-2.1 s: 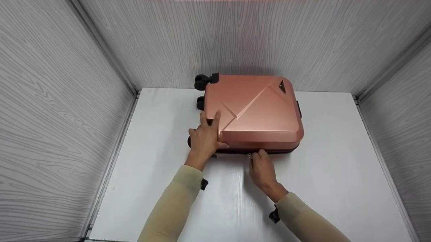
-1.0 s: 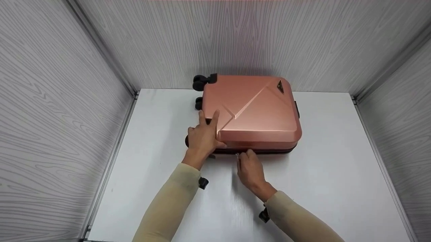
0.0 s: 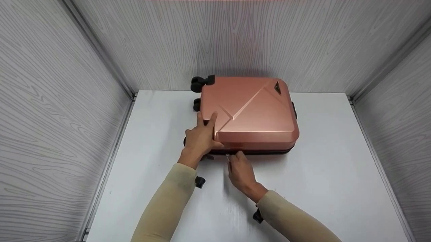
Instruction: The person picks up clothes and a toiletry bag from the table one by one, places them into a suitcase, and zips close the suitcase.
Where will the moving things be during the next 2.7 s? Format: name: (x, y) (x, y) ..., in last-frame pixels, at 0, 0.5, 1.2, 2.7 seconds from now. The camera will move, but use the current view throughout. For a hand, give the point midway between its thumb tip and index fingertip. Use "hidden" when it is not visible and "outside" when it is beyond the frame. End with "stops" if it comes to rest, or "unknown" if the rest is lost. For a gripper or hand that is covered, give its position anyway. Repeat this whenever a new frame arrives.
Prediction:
right hand: (226, 157) (217, 157) (214, 157) (275, 121)

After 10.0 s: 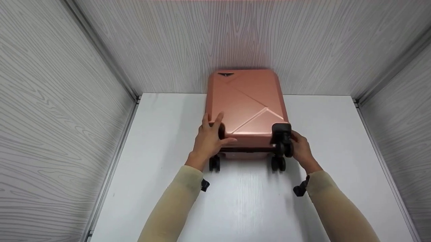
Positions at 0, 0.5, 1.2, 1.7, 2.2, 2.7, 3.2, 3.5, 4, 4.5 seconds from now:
right hand: (286, 130) (287, 134) (290, 140) (293, 146) (286, 141) (279, 142) (280, 146) (280, 150) (263, 155) (263, 155)

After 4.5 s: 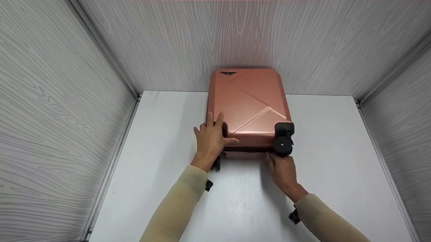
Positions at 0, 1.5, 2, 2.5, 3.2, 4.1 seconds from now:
left hand: (228, 122) (228, 123) (228, 123) (228, 123) (228, 123) (239, 149)
right hand: (264, 155) (254, 154) (243, 154) (240, 154) (243, 153) (267, 117)

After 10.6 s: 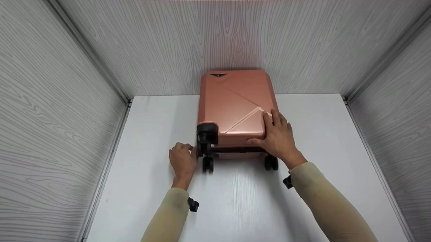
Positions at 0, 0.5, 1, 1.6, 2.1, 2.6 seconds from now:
left hand: (192, 146) (191, 144) (191, 141) (191, 138) (191, 135) (192, 133)

